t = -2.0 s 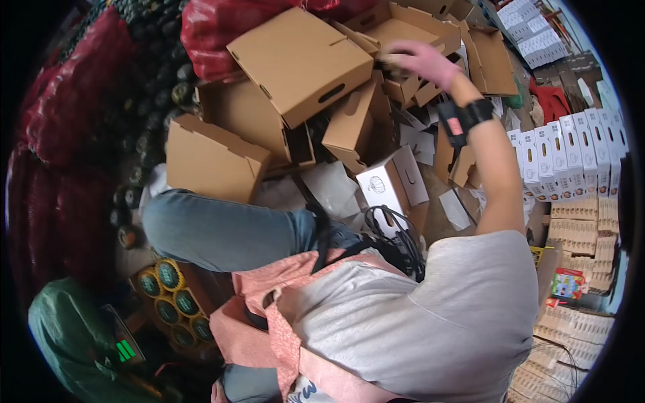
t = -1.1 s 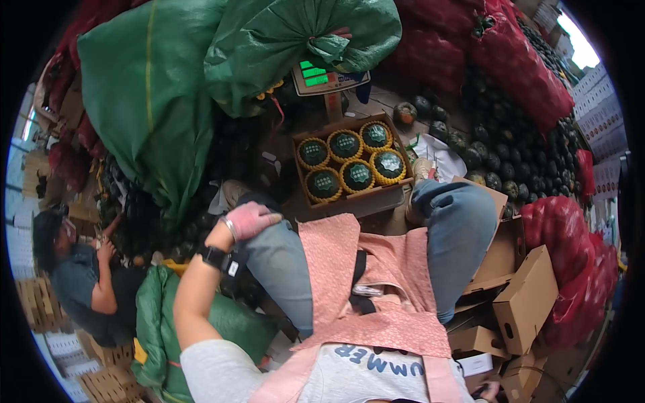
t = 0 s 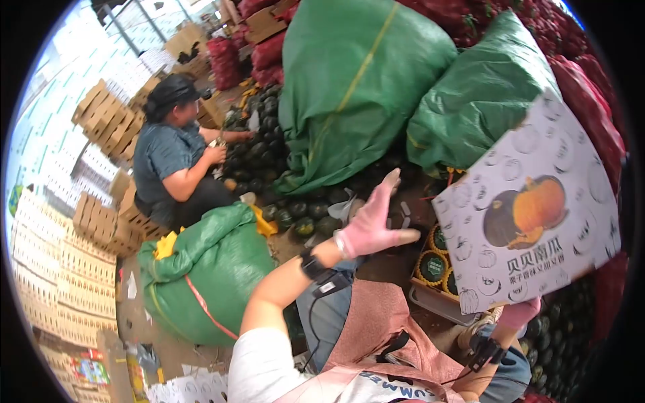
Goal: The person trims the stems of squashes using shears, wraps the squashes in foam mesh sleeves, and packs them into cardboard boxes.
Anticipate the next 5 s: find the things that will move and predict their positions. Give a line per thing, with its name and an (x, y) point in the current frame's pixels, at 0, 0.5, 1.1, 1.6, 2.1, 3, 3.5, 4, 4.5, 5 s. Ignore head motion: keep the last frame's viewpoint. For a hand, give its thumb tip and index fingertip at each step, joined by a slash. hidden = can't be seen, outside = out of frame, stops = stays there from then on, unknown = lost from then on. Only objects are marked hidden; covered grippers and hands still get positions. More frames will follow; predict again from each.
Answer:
white printed box lid: (529, 210) (491, 259) (477, 251) (467, 252) (468, 251) (465, 258) (463, 256) (465, 260) stops
left hand: (412, 235)/(393, 174) (450, 227)/(449, 200) (447, 218)/(453, 213) (450, 210)/(442, 215) (451, 209)/(447, 213) (450, 214)/(446, 220) (448, 219)/(444, 219) (432, 264)/(422, 264) (423, 272)/(414, 269) (432, 242)/(418, 241)
right hand: (529, 293)/(525, 276) (510, 334)/(510, 312) (522, 304)/(516, 296) (512, 299)/(496, 309) (511, 302)/(493, 308) (505, 298)/(504, 300) (494, 261)/(509, 271) (498, 258)/(509, 266) (497, 263)/(505, 267) (503, 267)/(505, 275)

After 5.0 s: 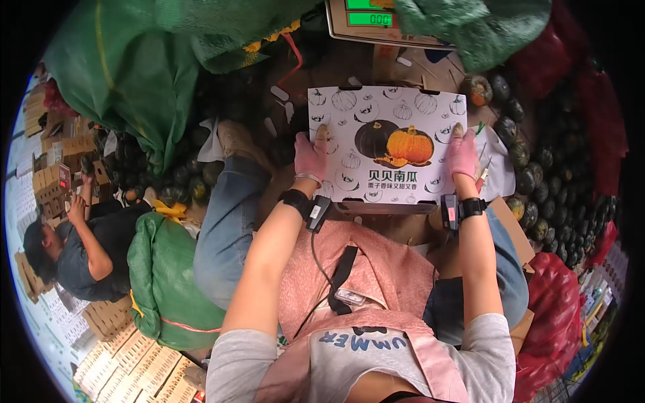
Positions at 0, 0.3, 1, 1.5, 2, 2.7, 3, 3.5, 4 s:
left hand: (323, 131)/(306, 134) (324, 133)/(312, 137) (325, 129)/(317, 142) (314, 136)/(315, 137) (316, 158)/(307, 154) (315, 156)/(311, 147) (317, 153)/(315, 148) (310, 152)/(310, 149) (337, 147)/(323, 150)
right hand: (457, 125)/(465, 132) (455, 127)/(464, 134) (456, 125)/(462, 134) (457, 125)/(464, 131) (462, 124)/(467, 126) (471, 124)/(477, 125) (472, 127)/(479, 127) (466, 130)/(470, 130) (459, 130)/(463, 126)

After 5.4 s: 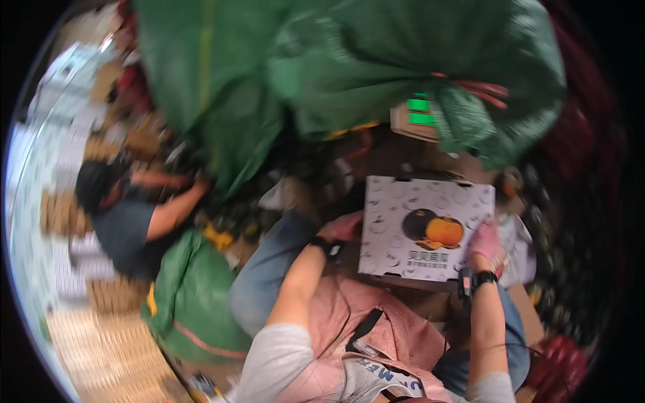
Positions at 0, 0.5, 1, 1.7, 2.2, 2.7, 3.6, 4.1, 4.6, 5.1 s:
white printed box lid: (427, 228) (422, 226) (424, 229) (427, 237) (476, 243) (454, 229) (446, 225) (425, 234) (422, 232) (427, 230)
left hand: (365, 240)/(373, 214) (365, 236)/(370, 216) (371, 218)/(365, 225) (374, 228)/(366, 226) (442, 289)/(430, 241) (372, 220)/(359, 205) (367, 195)/(365, 178) (381, 186)/(381, 184) (377, 203)/(373, 201) (381, 218)/(370, 218)
right hand: (484, 220)/(489, 219) (488, 216)/(491, 224) (489, 216)/(491, 220) (496, 226)/(497, 225) (507, 226)/(503, 223) (499, 243)/(492, 245) (503, 239)/(493, 242) (487, 222)/(494, 220) (479, 224)/(498, 229) (481, 229)/(493, 233)

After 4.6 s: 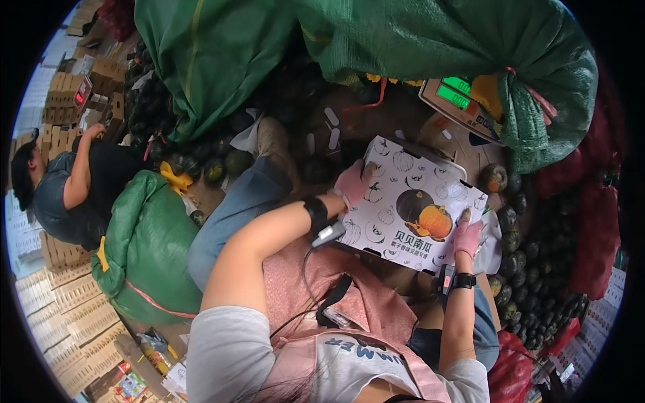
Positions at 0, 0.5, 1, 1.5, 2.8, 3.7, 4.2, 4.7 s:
white printed box lid: (411, 207) (415, 205) (391, 217) (122, 368) (180, 385) hidden hidden hidden
cardboard box of six sleeved squashes: (402, 242) (400, 243) (274, 343) (125, 374) (181, 386) hidden hidden hidden
brown cardboard box with handle slots: (486, 297) (486, 297) (486, 297) (486, 297) (486, 297) (486, 297) (461, 331) (509, 331)
left hand: (373, 167)/(365, 162) (370, 182)/(354, 179) (363, 226)/(357, 198) (183, 360)/(167, 354) (161, 364)/(172, 356) (294, 315)/(303, 304) (345, 335)/(354, 316) (373, 356)/(392, 335)
right hand: (466, 212)/(481, 221) (469, 218)/(477, 224) (422, 215)/(435, 199) unknown

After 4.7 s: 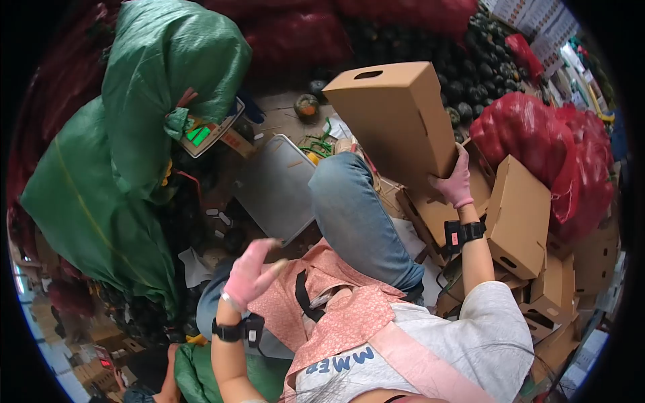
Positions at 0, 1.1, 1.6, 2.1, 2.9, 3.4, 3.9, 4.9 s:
brown cardboard box with handle slots: (395, 123) (313, 152) (345, 138) (280, 195) (282, 191) (282, 191) (282, 191) (286, 210)
red-handled shears: hidden hidden hidden (352, 149) (356, 144) (436, 58) (402, 94) (390, 95)
left hand: (284, 266)/(276, 243) (277, 197)/(263, 186) (309, 176)/(295, 168) (248, 236)/(240, 230) (202, 277)/(194, 264) (280, 291)/(278, 289) (302, 298)/(298, 301) (304, 281)/(298, 282)
right hand: (430, 173)/(454, 143) (359, 120)/(354, 93) (382, 122)/(378, 109) (371, 120)/(376, 120) (349, 156)/(373, 153) (443, 87)/(443, 84) (408, 112)/(412, 104) (385, 111)/(397, 107)

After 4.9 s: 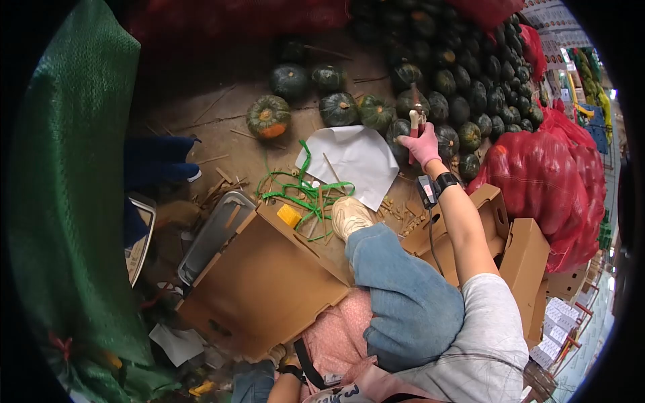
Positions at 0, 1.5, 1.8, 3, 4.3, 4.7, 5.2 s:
brown cardboard box with handle slots: (262, 284) (250, 260) (245, 261) (245, 261) (245, 261) (245, 261) (251, 256)
red-handled shears: (416, 116) (477, 119) (379, 71) (305, 49) (321, 147) (392, 158) (438, 169)
dark green squash: (400, 136) (257, 249) (252, 245) (263, 245) stops
striped green squash: (406, 76) (406, 76) (376, 104) (219, 275) (224, 223) stops
dark blue-green squash: (289, 82) (289, 82) (289, 82) (289, 82) (267, 263) (214, 270) (221, 262)
left hand: (299, 343)/(291, 340) (259, 253)/(243, 233) (255, 253)/(228, 234) (208, 280)/(208, 268) (247, 273)/(242, 237) (203, 279)/(200, 266) (209, 269)/(184, 275)
right hand: (402, 136)/(417, 128) (462, 128)/(473, 129) (397, 78)/(397, 68) (292, 71)/(313, 65) (326, 195)/(311, 169) (383, 185)/(384, 172) (416, 180)/(422, 179)

